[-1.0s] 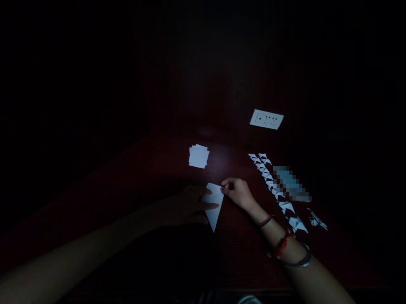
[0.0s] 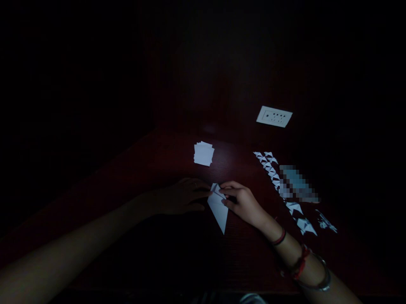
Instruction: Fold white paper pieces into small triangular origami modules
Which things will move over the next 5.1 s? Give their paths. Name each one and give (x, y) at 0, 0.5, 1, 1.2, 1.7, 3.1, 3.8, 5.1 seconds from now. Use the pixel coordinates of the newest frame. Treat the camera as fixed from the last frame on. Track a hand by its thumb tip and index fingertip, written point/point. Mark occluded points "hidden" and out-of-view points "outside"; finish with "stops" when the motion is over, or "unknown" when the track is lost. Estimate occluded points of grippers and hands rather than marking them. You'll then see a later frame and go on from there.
left hand: (203, 209)/(213, 196) (211, 203)/(210, 189) (210, 205)/(214, 185) (211, 204)/(214, 186) (211, 205)/(213, 186) (207, 205)/(217, 194) (211, 207)/(216, 195) (215, 206)/(220, 195)
right hand: (224, 201)/(216, 193) (220, 208)/(209, 200) (222, 206)/(209, 206) (223, 207)/(209, 206) (224, 207)/(208, 205) (231, 209)/(220, 207) (228, 217)/(219, 209) (227, 210)/(224, 208)

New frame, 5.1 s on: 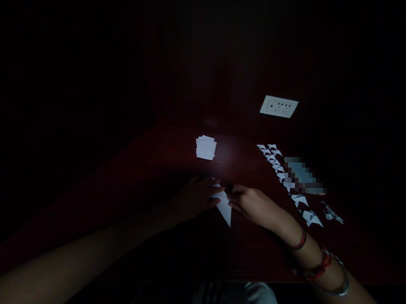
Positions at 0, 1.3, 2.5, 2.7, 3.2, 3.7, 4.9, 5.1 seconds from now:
folded white paper piece: (223, 203) (222, 204) (221, 202) (222, 203) (222, 204) (222, 204) (223, 189) (221, 188)
left hand: (219, 201)/(224, 190) (217, 204)/(221, 187) (217, 205)/(213, 176) (217, 206)/(224, 185) (218, 206)/(217, 178) (218, 207)/(217, 178) (210, 191)/(218, 185) (209, 189)/(218, 184)
right hand: (231, 204)/(228, 202) (232, 209)/(224, 197) (235, 206)/(228, 200) (235, 206)/(225, 198) (229, 196)/(219, 186) (228, 198)/(220, 191) (237, 199)/(228, 188) (234, 196)/(228, 190)

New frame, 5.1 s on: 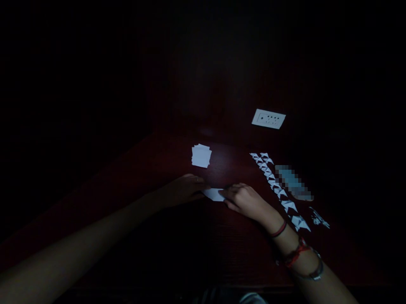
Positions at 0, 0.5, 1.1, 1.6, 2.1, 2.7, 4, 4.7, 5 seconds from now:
folded white paper piece: (215, 194) (219, 186) (217, 197) (215, 203) (218, 206) (218, 205) (217, 209) stops
left hand: (204, 195)/(212, 190) (205, 188)/(211, 184) (204, 191)/(207, 188) (207, 203)/(205, 197) (207, 203)/(207, 197) (205, 197)/(207, 195) (199, 202)/(205, 204) (194, 205)/(200, 207) (193, 202)/(192, 205)
right hand: (227, 201)/(221, 196) (233, 184)/(226, 181) (228, 197)/(222, 192) (217, 202)/(212, 192) (217, 200)/(213, 197) (215, 197)/(210, 197) (216, 204)/(210, 202) stops

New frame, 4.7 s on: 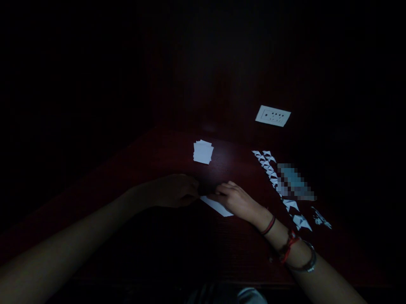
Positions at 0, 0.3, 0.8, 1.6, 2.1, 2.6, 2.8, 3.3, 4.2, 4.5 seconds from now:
folded white paper piece: (216, 205) (216, 205) (218, 206) (226, 206) (224, 207) (223, 207) (222, 206) (224, 207) (218, 214) (219, 211)
left hand: (194, 200)/(201, 202) (193, 197)/(193, 201) (195, 199)/(204, 200) (202, 199)/(211, 196) (199, 197)/(211, 195) (193, 196)/(208, 194) (193, 196)/(207, 194) (208, 192)/(207, 192) (205, 188)/(206, 192) (206, 183)/(209, 186)
right hand: (217, 201)/(208, 198) (216, 200)/(208, 198) (219, 200)/(207, 198) (223, 197)/(211, 192) (223, 199)/(213, 196) (227, 200)/(221, 200) (230, 197)/(225, 198) (219, 195)/(217, 196) (217, 195)/(215, 198) (219, 190)/(216, 193)

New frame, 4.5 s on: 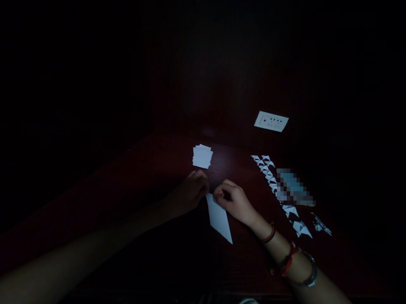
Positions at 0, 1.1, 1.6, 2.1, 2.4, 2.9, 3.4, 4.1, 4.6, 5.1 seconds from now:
folded white paper piece: (219, 218) (213, 200) (220, 217) (219, 212) (220, 217) (223, 219) (225, 212) (224, 212) (226, 214) (226, 219)
left hand: (206, 189)/(208, 193) (201, 180)/(201, 186) (209, 189)/(211, 194) (206, 187)/(208, 191) (208, 190)/(210, 194) (210, 196)/(211, 198) (201, 184)/(203, 186) (208, 189)/(208, 191) (210, 192)/(211, 194) (209, 191)/(212, 187)
right hand: (218, 196)/(216, 199) (233, 189)/(232, 192) (220, 197)/(218, 198) (225, 192)/(223, 193) (220, 197)/(218, 199) (220, 200)/(217, 202) (225, 196)/(223, 199) (223, 195)/(222, 198) (218, 197)/(214, 196) (222, 193)/(221, 198)

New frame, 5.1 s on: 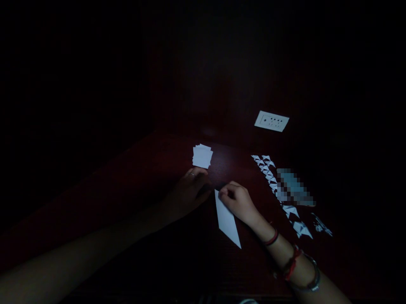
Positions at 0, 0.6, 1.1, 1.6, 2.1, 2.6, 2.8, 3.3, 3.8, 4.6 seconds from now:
folded white paper piece: (227, 220) (225, 221) (226, 220) (224, 221) (213, 215) (209, 213) (209, 213) (209, 213) (209, 212) (212, 215)
left hand: (209, 191)/(213, 188) (213, 213)/(221, 209) (212, 211)/(221, 208) (211, 210)/(219, 208) (210, 209)/(215, 200) (205, 207)/(220, 208) (200, 206)/(220, 208) (200, 207)/(220, 208) (200, 208)/(220, 209) (209, 207)/(218, 201)
right hand: (223, 194)/(222, 199) (227, 198)/(221, 193) (226, 198)/(219, 196) (226, 200)/(218, 195) (227, 213)/(219, 202) (226, 209)/(221, 210) (226, 210)/(221, 209) (226, 209)/(222, 211) (226, 208)/(224, 212) (223, 207)/(221, 199)

